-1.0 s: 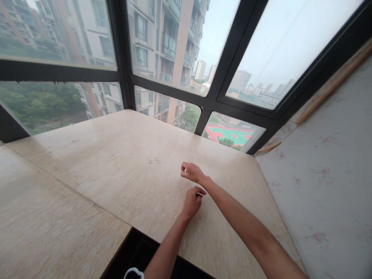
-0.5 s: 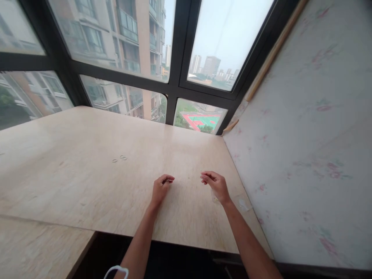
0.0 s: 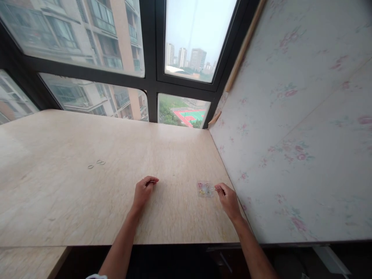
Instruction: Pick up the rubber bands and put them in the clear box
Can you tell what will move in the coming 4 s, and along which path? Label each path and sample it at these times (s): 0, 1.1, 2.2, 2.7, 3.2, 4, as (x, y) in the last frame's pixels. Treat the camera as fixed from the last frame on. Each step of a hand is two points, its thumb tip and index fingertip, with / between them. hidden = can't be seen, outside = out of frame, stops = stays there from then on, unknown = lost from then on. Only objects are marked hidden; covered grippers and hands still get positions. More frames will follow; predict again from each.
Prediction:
small rubber band: (91, 167) (91, 167) (91, 167) (86, 170) (100, 165) (199, 172)
left hand: (151, 184)/(157, 182) (151, 184)/(157, 182) (88, 169)/(89, 169) (82, 174)/(85, 172) (97, 167)/(99, 167) (199, 172)/(198, 174)

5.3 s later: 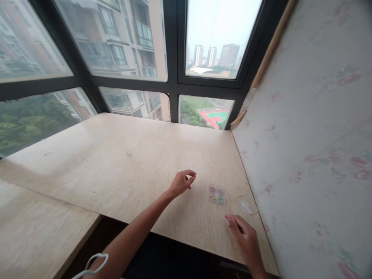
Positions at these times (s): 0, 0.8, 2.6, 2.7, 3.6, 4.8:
small rubber band: (130, 156) (130, 156) (132, 159) (133, 158) (188, 173) (221, 194)
left hand: (195, 178)/(196, 177) (163, 176)/(163, 180) unknown
right hand: (230, 219)/(226, 221) (131, 163)/(131, 158) (133, 161)/(134, 161) (134, 160)/(135, 161) (186, 172)/(187, 171) (224, 197)/(221, 193)

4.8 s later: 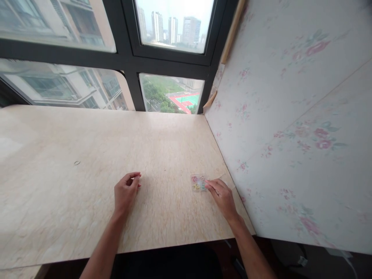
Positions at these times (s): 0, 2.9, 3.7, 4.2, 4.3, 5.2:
small rubber band: (77, 163) (148, 157) (194, 179) (201, 190) (201, 191) (205, 183)
left hand: (140, 177)/(140, 175) (145, 152)/(145, 158) (194, 173)/(191, 181) (201, 185)/(200, 191) (202, 188)/(200, 192) (204, 183)/(208, 179)

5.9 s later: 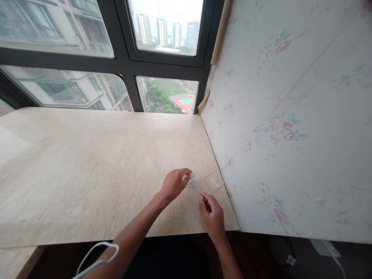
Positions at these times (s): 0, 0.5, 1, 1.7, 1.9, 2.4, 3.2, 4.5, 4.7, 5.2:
clear lid with white label: (213, 182) (213, 182) (211, 180) (204, 184) (192, 187) (189, 180) stops
left hand: (189, 177)/(192, 175) (166, 181)/(166, 180) (163, 181)/(165, 181) (166, 187)/(167, 181) (186, 205)/(176, 169) (185, 192)/(181, 165) (187, 188)/(184, 166) (186, 188)/(185, 170) stops
right hand: (202, 201)/(200, 195) (202, 199)/(203, 191) (206, 184)/(213, 169) (214, 173)/(192, 176) (202, 174)/(180, 178) (195, 192)/(202, 164) (193, 185)/(195, 167) (193, 186)/(193, 169) stops

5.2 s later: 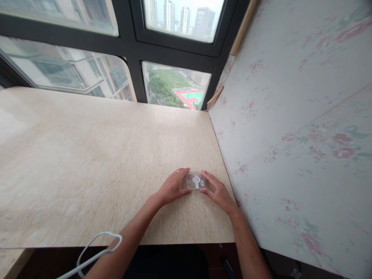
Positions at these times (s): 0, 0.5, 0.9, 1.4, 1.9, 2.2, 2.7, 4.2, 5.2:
clear plastic box: (196, 181) (196, 181) (195, 182) (195, 182) (196, 182) (196, 182) (194, 181) (203, 185) (203, 185)
clear lid with white label: (196, 181) (196, 180) (196, 181) (196, 181) (196, 181) (196, 181) (195, 180) (204, 183) (204, 183)
left hand: (190, 191)/(190, 170) (192, 189)/(192, 171) (190, 189)/(191, 171) (191, 191)/(191, 173) (192, 191)/(190, 173) (192, 192)/(188, 168) (192, 191)/(189, 170) (181, 189)/(182, 176) (129, 192)/(137, 191)
right hand: (201, 189)/(201, 172) (200, 190)/(200, 174) (201, 190)/(199, 174) (202, 188)/(199, 174) (201, 188)/(199, 174) (201, 187)/(200, 174) (199, 189)/(195, 181) (188, 205)/(185, 192) (162, 190)/(170, 202)

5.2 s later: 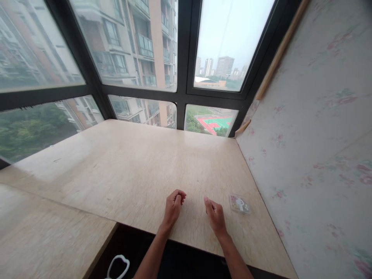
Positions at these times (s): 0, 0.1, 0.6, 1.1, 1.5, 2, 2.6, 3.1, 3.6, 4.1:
clear plastic box: (239, 205) (239, 205) (239, 205) (239, 205) (239, 205) (238, 199) (189, 195) (189, 198) stops
clear lid with white label: (240, 204) (240, 204) (240, 204) (240, 204) (240, 204) (238, 198) (189, 195) stops
left hand: (180, 195)/(185, 196) (181, 198)/(183, 202) (182, 199)/(186, 202) (184, 197)/(186, 200) (184, 197)/(186, 199) (185, 198)/(188, 200) (187, 203)/(183, 186) (187, 203)/(183, 186) (187, 204)/(185, 187) (186, 207)/(184, 186)
right hand: (205, 198)/(210, 211) (205, 201)/(212, 213) (204, 202)/(211, 213) (204, 200)/(211, 214) (227, 206)/(227, 209) (233, 208)/(236, 183) (191, 204)/(188, 190) (192, 204)/(187, 198) (193, 204)/(189, 201) (200, 196)/(190, 185)

